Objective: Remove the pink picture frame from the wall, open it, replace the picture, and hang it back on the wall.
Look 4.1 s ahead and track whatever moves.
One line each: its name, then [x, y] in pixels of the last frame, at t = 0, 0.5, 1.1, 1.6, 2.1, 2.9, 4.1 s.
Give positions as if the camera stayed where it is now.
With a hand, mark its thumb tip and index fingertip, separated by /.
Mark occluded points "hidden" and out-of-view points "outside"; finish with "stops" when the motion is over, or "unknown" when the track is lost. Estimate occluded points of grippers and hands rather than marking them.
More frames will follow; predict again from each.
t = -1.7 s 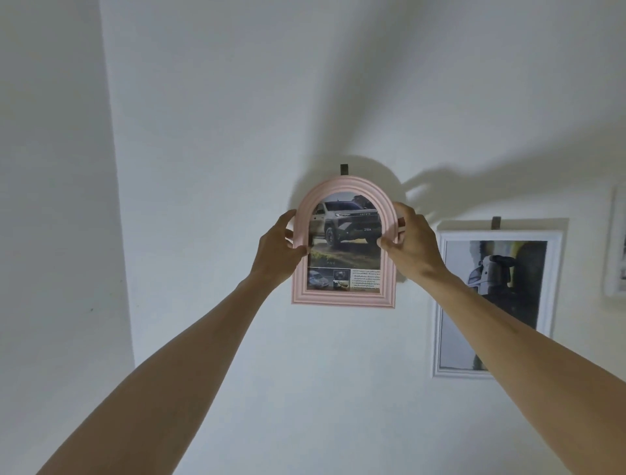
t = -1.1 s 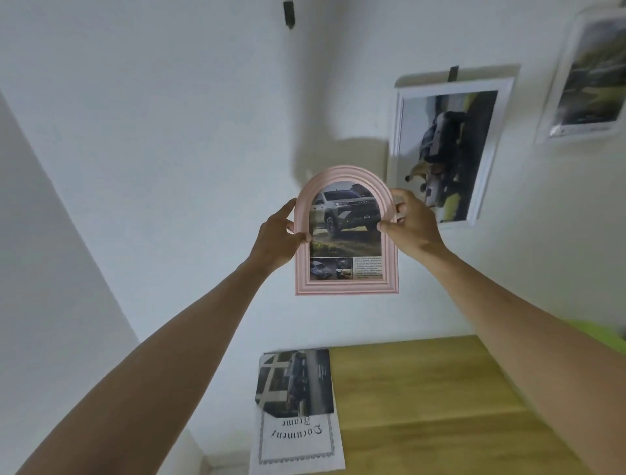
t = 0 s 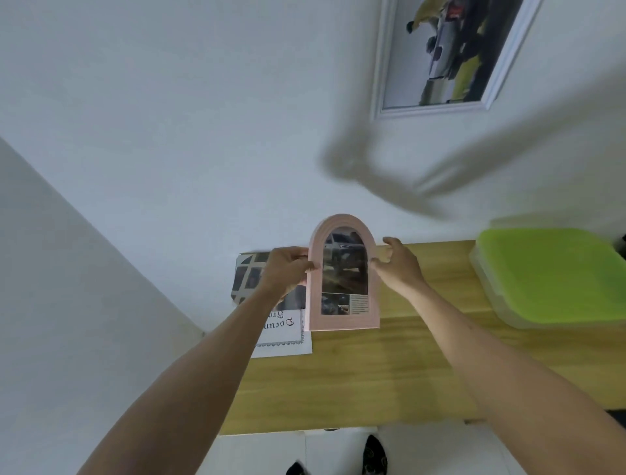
pink arched picture frame: [343, 274] [369, 266] [363, 287] [369, 302] [369, 319] stops
brown arched backing board: hidden hidden [363, 287] [368, 302] [368, 319] [367, 316] [369, 322]
left hand: [317, 268]/[315, 257] [383, 262]/[383, 248] [335, 279]/[320, 253] [339, 302]/[342, 276] [338, 308]/[345, 285] [335, 312]/[341, 291] [335, 316]/[336, 301]
right hand: [371, 260]/[384, 238] [366, 228]/[369, 219] [399, 252]/[385, 237] [387, 270]/[375, 243] [388, 271]/[382, 264] [386, 263]/[377, 256] [386, 281]/[393, 281]

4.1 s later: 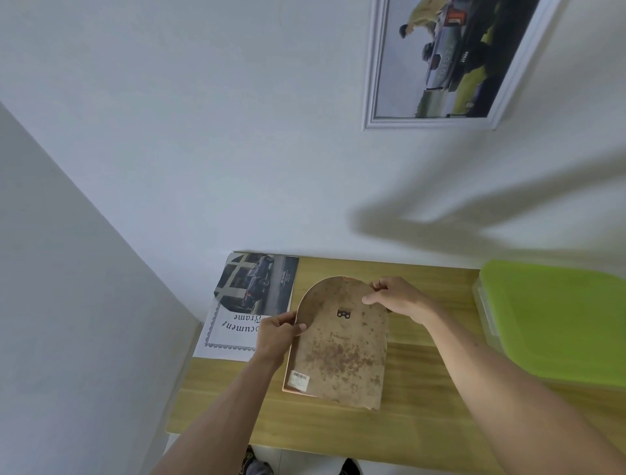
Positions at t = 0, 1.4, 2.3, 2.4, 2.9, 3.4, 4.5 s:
brown arched backing board: [339, 343] [412, 328] [438, 337] stops
arched SUV picture with dashboard print on the back: hidden [326, 329] [331, 336] [331, 335] [337, 338] [340, 335] [419, 377]
left hand: [304, 331]/[307, 315] [305, 334]/[305, 296] [312, 331]/[300, 299] [310, 330]/[298, 301] [312, 337]/[306, 324] [313, 345]/[304, 329] [382, 386]/[389, 380]
right hand: [363, 302]/[371, 303] [456, 340]/[453, 310] [430, 344]/[443, 325] [413, 337]/[419, 325] [365, 346]/[372, 336] [356, 336]/[366, 333] [475, 415]/[473, 405]

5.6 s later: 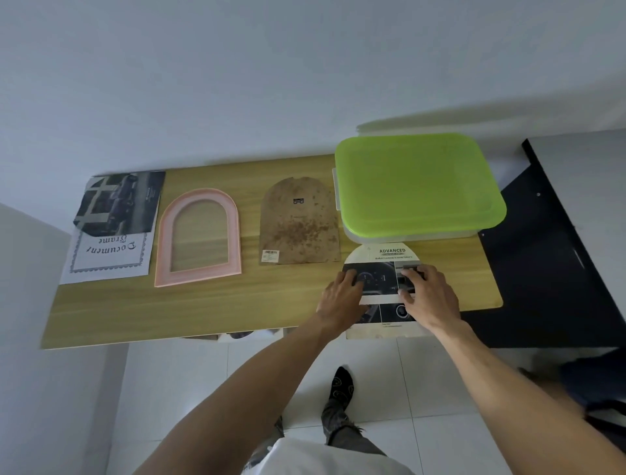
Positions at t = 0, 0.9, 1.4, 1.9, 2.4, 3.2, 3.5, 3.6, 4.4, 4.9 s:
arched dark pickup truck picture: [119, 204] [119, 204] [119, 204] [121, 205] [99, 195] [163, 192] [198, 233] stops
left hand: [365, 309]/[362, 279] [191, 253]/[180, 237] [105, 234]/[95, 215] [112, 244]/[108, 232] [88, 212]/[86, 208] [116, 202]/[121, 190] [153, 236]/[159, 224] [157, 240]/[162, 231] [160, 239]/[163, 233] [159, 235]/[162, 230]
right hand: [404, 293]/[406, 274] [223, 232]/[232, 221] [122, 226]/[124, 210] [127, 231]/[129, 223] [109, 210]/[102, 204] [184, 184]/[190, 169] [220, 227]/[227, 217] [224, 230]/[233, 220] [222, 233]/[232, 218] [219, 234]/[230, 220]

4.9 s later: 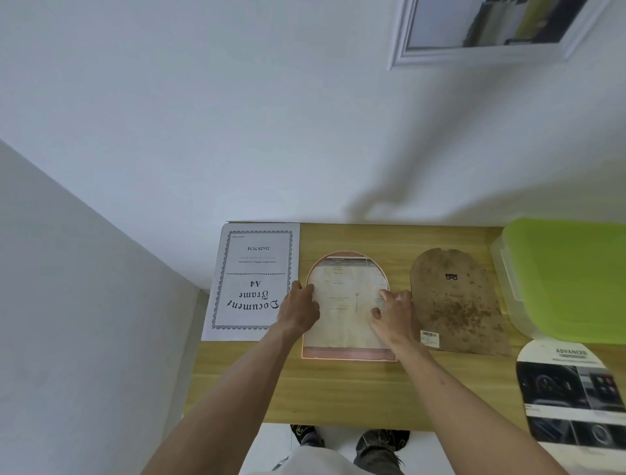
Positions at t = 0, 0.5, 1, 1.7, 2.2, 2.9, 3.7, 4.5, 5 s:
brown arched backing board: [458, 303] [458, 303] [456, 304] [367, 296] [352, 302] [348, 310] stops
left hand: [312, 300]/[310, 293] [398, 296]/[393, 286] [437, 314]/[426, 312] [328, 320]/[333, 301] [311, 328]/[313, 302] [301, 331]/[304, 328] [324, 296]/[334, 262] [324, 332]/[325, 274] [320, 309]/[305, 280]
right hand: [377, 308]/[383, 291] [457, 313]/[472, 299] [485, 332]/[502, 316] [411, 338]/[412, 316] [392, 341]/[398, 316] [392, 340]/[392, 335] [385, 339]/[358, 267] [385, 338]/[368, 284] [383, 317]/[390, 298]

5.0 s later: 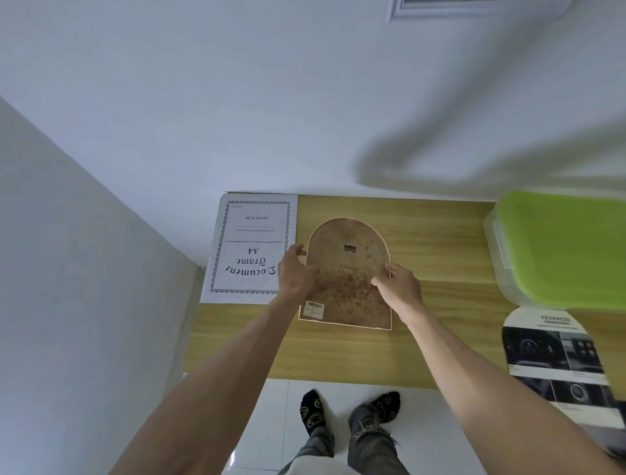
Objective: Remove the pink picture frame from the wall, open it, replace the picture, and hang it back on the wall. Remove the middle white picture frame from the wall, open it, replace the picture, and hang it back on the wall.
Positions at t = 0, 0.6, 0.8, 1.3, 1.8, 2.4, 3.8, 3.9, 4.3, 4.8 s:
pink arched picture frame: [346, 275] [357, 227] [369, 180] [371, 139] outside outside outside stops
brown arched backing board: [346, 275] [359, 229] hidden hidden hidden hidden hidden hidden hidden hidden
arched dark pickup truck picture: hidden hidden hidden [369, 129] outside outside outside stops
white rectangular picture frame: [479, 5] [479, 5] [479, 5] [479, 5] [479, 5] [479, 5] [479, 5] [479, 5] [479, 5] outside
left hand: [315, 271]/[301, 245] [343, 224]/[347, 220] [376, 203]/[378, 206] [323, 134]/[294, 68] outside unknown
right hand: [376, 280]/[383, 265] [377, 186]/[383, 180] [367, 139]/[376, 145] [494, 59]/[489, 14] outside unknown

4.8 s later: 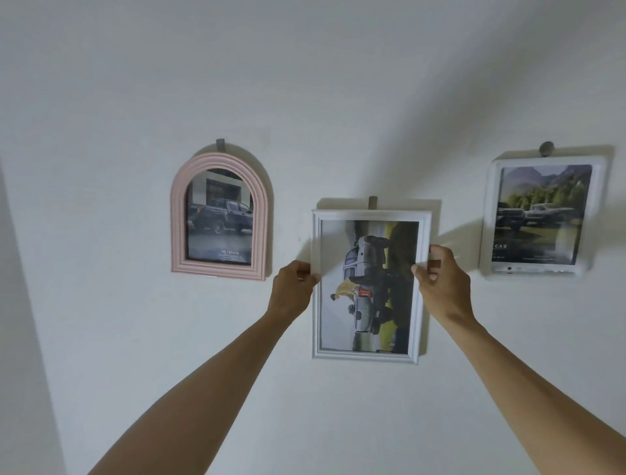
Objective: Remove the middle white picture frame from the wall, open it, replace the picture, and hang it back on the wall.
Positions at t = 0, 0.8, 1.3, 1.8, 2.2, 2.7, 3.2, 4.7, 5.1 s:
white rectangular picture frame: [368, 286] [319, 388] outside outside outside outside outside stops
left hand: [317, 274]/[312, 269] [270, 364]/[265, 362] outside outside outside outside outside outside outside
right hand: [415, 266]/[426, 254] [369, 366]/[384, 354] [264, 429]/[282, 434] outside outside outside outside outside outside

